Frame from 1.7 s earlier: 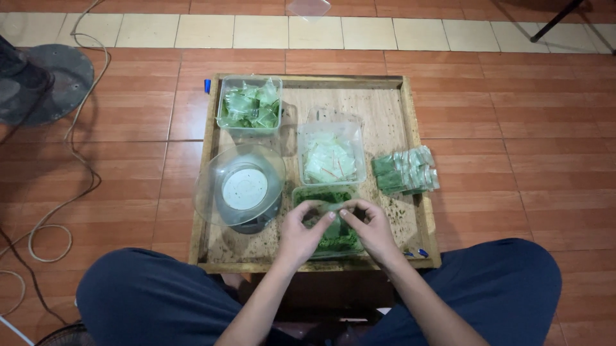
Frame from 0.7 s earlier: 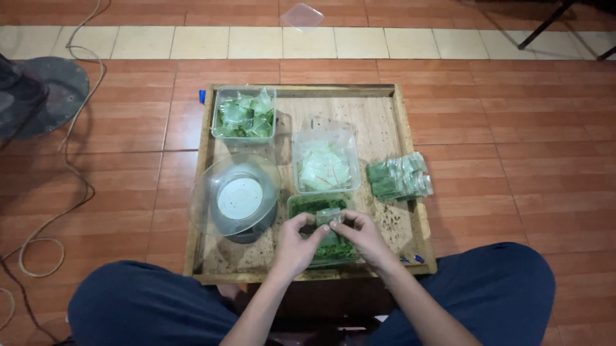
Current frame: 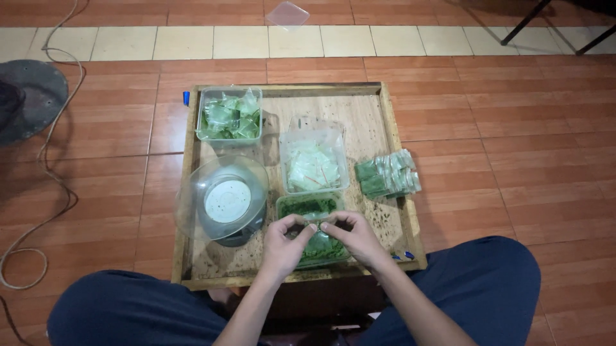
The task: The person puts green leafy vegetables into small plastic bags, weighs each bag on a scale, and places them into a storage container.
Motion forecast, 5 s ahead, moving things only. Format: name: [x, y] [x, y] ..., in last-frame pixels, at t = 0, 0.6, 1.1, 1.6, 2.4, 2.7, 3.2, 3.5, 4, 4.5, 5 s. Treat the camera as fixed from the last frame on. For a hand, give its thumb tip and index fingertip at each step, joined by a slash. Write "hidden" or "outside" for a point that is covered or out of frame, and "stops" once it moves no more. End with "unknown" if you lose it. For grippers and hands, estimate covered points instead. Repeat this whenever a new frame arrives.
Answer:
left hand: [315, 229]/[313, 230] [318, 229]/[313, 230] [323, 233]/[322, 234] [326, 233]/[321, 239] [326, 230]/[317, 227] [315, 233]/[316, 233] [311, 233]/[308, 237] [313, 234]/[317, 241] [315, 233]/[320, 242] [304, 228]/[304, 224] [304, 226]/[306, 220]
right hand: [319, 226]/[324, 231] [320, 225]/[325, 231] [322, 224]/[330, 228] [319, 220]/[331, 228] [322, 223]/[322, 220] [325, 227]/[322, 212] [320, 230]/[326, 198] [324, 225]/[329, 197] [325, 222]/[321, 210] [325, 228]/[324, 217] [330, 228]/[328, 216]

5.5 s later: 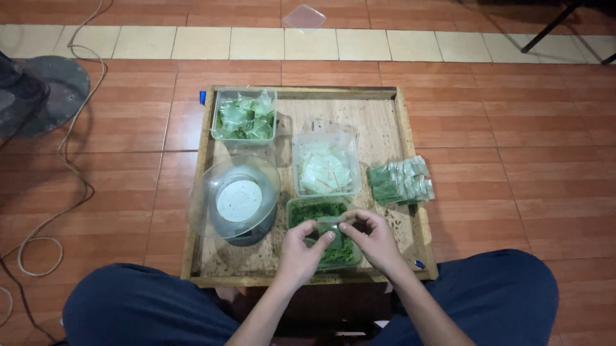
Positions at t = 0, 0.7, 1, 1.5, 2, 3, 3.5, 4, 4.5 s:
small plastic bag filled with greens: [329, 231] [331, 230] [331, 229] [334, 222] [340, 223] [334, 217] [336, 221] [341, 221] [344, 222]
left hand: [330, 237]/[332, 230] [337, 250]/[339, 244] [334, 250]/[339, 240] [332, 244]/[338, 238] [337, 245]/[332, 243] [329, 228]/[328, 226] [329, 230]/[332, 235] [336, 240]/[341, 247] [342, 244]/[325, 244]
right hand: [343, 229]/[340, 219] [346, 222]/[339, 215] [337, 234]/[330, 228] [346, 222]/[340, 213] [344, 228]/[343, 228] [334, 231]/[350, 254] [338, 226]/[354, 245] [350, 223]/[352, 244] [350, 221]/[350, 226]

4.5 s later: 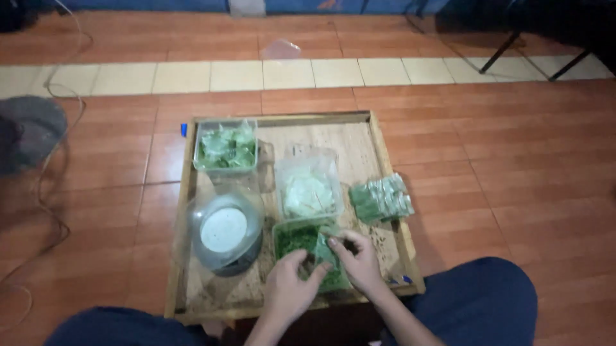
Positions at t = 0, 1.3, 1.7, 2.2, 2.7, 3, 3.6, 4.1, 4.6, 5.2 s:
small plastic bag filled with greens: [326, 245] [320, 251] [316, 260] [326, 253] [356, 207] [354, 205] hidden hidden hidden hidden
small empty clear plastic bag: hidden hidden hidden hidden hidden hidden hidden hidden [304, 207] [316, 253]
left hand: [325, 268]/[309, 268] [315, 271]/[312, 268] [308, 262]/[307, 258] [298, 255]/[300, 251] [300, 255]/[290, 270] [297, 260]/[291, 254] [297, 261]/[293, 264] [300, 268]/[292, 265] [295, 263]/[288, 254] [299, 262]/[300, 253]
right hand: [333, 243]/[332, 248] [333, 242]/[330, 236] [321, 258]/[317, 256] [335, 244]/[332, 238] [366, 204]/[370, 203] [365, 202]/[371, 198] [302, 198]/[300, 180] [302, 196]/[302, 183] [306, 204]/[310, 201] [334, 243]/[334, 244]

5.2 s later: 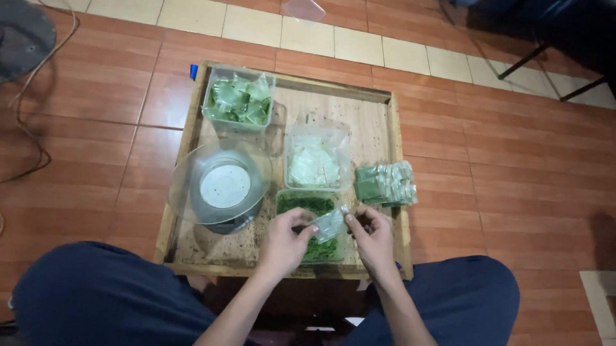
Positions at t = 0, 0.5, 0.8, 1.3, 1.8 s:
right hand: [348, 217]/[347, 217] [337, 223]/[335, 212] [339, 223]/[342, 210] [339, 230]/[338, 212] [331, 232]/[327, 218]

